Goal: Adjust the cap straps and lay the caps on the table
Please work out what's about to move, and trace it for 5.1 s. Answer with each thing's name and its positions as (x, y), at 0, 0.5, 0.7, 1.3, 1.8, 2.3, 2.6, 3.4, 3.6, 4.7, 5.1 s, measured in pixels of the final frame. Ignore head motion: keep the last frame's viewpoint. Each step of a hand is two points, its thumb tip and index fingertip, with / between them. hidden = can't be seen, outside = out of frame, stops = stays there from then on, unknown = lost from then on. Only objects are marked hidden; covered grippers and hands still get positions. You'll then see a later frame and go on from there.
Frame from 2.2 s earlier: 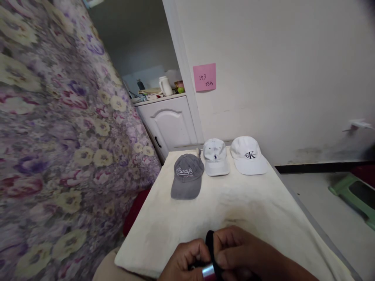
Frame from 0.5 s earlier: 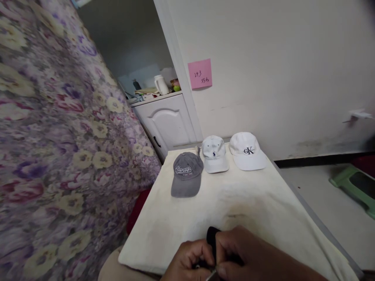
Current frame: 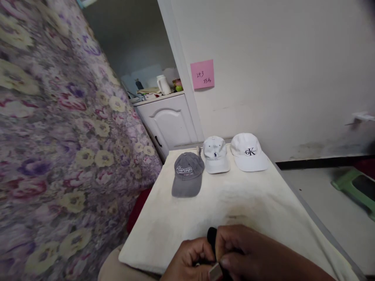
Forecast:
left hand: (224, 275)/(210, 275) (220, 270)/(219, 272) (216, 270)/(208, 269) (216, 272)/(207, 271) (220, 279)/(212, 274) outside/(212, 280) (205, 262)/outside outside (219, 277)/outside outside outside
right hand: (231, 268)/(226, 267) (219, 255)/(217, 256) (218, 249)/(221, 257) (224, 268)/(226, 274) (224, 268)/(230, 271) outside stops

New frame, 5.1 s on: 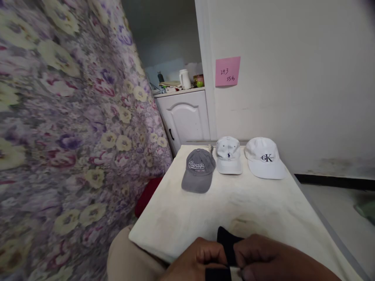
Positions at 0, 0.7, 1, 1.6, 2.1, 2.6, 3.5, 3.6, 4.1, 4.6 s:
black baseball cap: (231, 261) (228, 261) (230, 261) (229, 262) (227, 264) (224, 265) (248, 259) (249, 257) (263, 243) (258, 235)
left hand: outside/(225, 280) (220, 272)/outside (225, 279)/outside outside/(217, 278) outside/(219, 279) (218, 250)/(217, 276) unknown
right hand: outside outside outside outside outside/(243, 279) (231, 277)/(238, 277) (256, 230)/(254, 238) (256, 228)/(252, 235) (275, 252)/(262, 230) (267, 235)/(258, 219)

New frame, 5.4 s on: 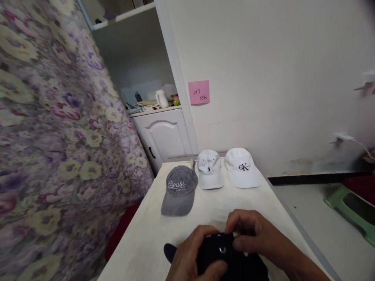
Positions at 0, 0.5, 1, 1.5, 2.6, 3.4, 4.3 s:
black baseball cap: (229, 261) (223, 266) (223, 267) (222, 267) (223, 270) (225, 272) (222, 274)
left hand: (223, 261)/(221, 240) (221, 269)/(225, 252) (219, 271)/(227, 251) (221, 268)/(223, 250) (218, 271)/(225, 254) (223, 277)/(226, 252) unknown
right hand: (234, 252)/(229, 237) (230, 251)/(233, 248) (231, 251)/(226, 256) (231, 257)/(229, 254) (231, 258)/(229, 257) (224, 266)/(226, 246) (232, 260)/(231, 259)

